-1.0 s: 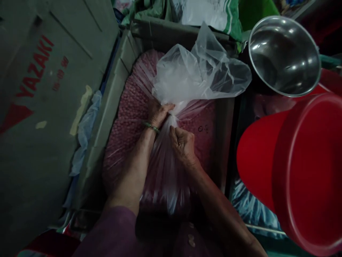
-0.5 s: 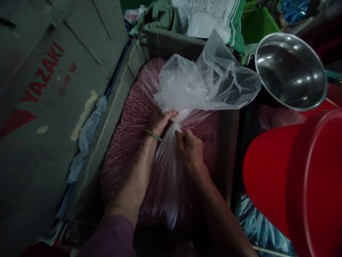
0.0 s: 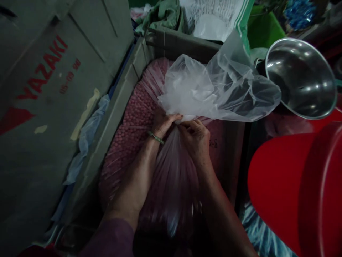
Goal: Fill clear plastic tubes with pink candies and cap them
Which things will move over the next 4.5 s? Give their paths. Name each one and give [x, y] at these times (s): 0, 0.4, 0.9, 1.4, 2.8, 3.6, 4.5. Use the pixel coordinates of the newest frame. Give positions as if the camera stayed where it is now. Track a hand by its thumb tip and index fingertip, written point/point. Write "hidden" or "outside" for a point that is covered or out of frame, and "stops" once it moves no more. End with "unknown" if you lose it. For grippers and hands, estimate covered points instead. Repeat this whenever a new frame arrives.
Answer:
right hand: [181, 125]/[178, 127] [182, 127]/[179, 127] [181, 133]/[185, 132] [181, 126]/[178, 127] [185, 129]/[180, 129] [179, 127]/[174, 123] [180, 127]/[177, 127]

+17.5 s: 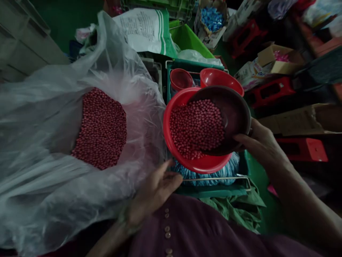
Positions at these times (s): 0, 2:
clear plastic bag of pink candies: [88, 139] [97, 146]
left hand: [177, 172]/[175, 161] [70, 191]/outside

